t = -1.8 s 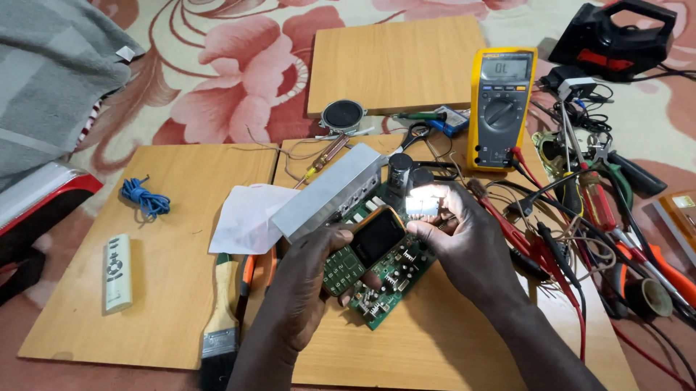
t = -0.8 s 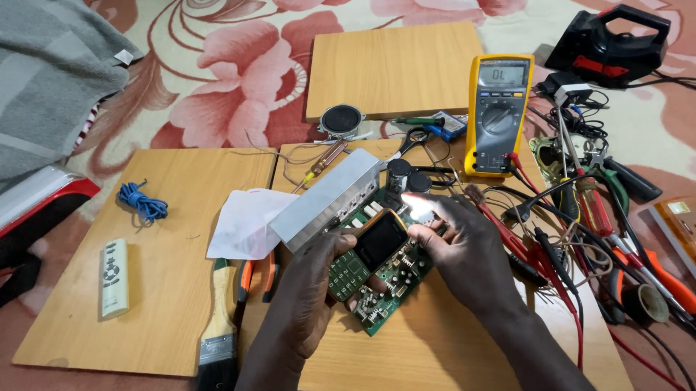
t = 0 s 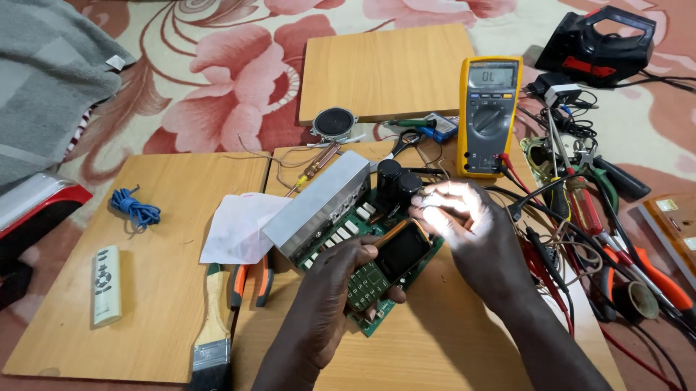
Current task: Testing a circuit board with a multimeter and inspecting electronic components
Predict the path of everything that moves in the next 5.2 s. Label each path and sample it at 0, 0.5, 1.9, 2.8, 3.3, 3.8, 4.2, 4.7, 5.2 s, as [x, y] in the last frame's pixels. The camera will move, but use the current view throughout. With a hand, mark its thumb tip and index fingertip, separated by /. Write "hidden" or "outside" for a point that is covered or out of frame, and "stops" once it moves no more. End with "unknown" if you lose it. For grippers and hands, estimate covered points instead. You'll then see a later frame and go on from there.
green and orange keypad phone: [386, 266] [383, 261] [377, 244] [352, 232] [360, 226] [428, 228] [480, 209] [467, 193] [454, 199]
small black chip with metal tab: [433, 203] [436, 206] [428, 202] hidden hidden hidden hidden [391, 210] [388, 212]
left hand: [373, 248]/[391, 244] [365, 245]/[379, 239] [366, 238]/[382, 232] [330, 216]/[345, 204] [345, 222]/[354, 207] [372, 205]/[377, 213] [392, 207]/[393, 199] [385, 218]/[376, 199] [377, 219]/[382, 211]
right hand: [425, 213]/[426, 194] [425, 219]/[418, 189] [423, 224]/[420, 209] [414, 220]/[411, 207] [399, 242]/[394, 203] [398, 242]/[420, 206] [439, 211]/[450, 219] [473, 191]/[466, 201] [423, 211]/[452, 202]

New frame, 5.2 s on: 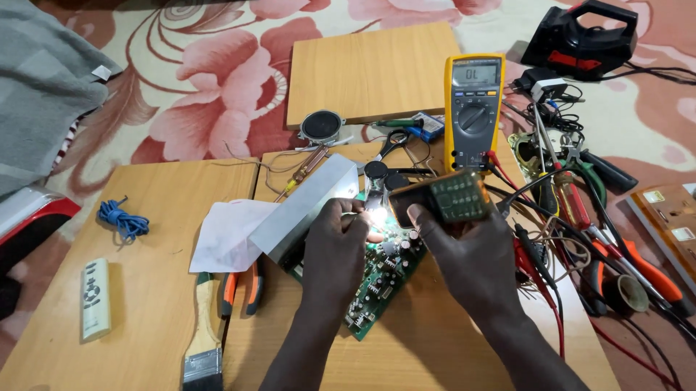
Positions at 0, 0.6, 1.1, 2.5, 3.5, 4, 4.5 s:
green and orange keypad phone: [440, 200] [436, 212] [431, 215] [427, 216] stops
left hand: [364, 222]/[370, 214] [361, 219]/[376, 226] [361, 217]/[367, 204] [359, 218]/[384, 226] stops
right hand: [409, 213]/[439, 203] [407, 215]/[417, 194] [402, 218]/[411, 194] [400, 218]/[412, 194] [400, 221]/[415, 198] [401, 219]/[409, 194] [400, 220]/[407, 196]

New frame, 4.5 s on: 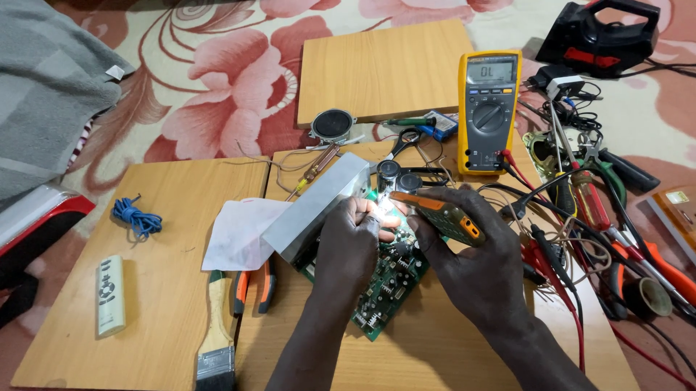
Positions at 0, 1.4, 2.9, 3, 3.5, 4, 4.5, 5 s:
green and orange keypad phone: [438, 215] [485, 198] [476, 193] stops
small black chip with metal tab: [381, 209] hidden hidden [394, 205] [399, 201] [403, 195] [408, 190] [391, 188]
left hand: [375, 216]/[393, 220] [381, 225]/[376, 220] [379, 203]/[381, 202] [374, 201]/[390, 193] [408, 209]/[420, 205] [403, 211]/[414, 204] [406, 201]/[415, 181] [395, 196]/[404, 180]
right hand: [414, 218]/[422, 194] [461, 205]/[488, 207] [459, 207]/[480, 202] stops

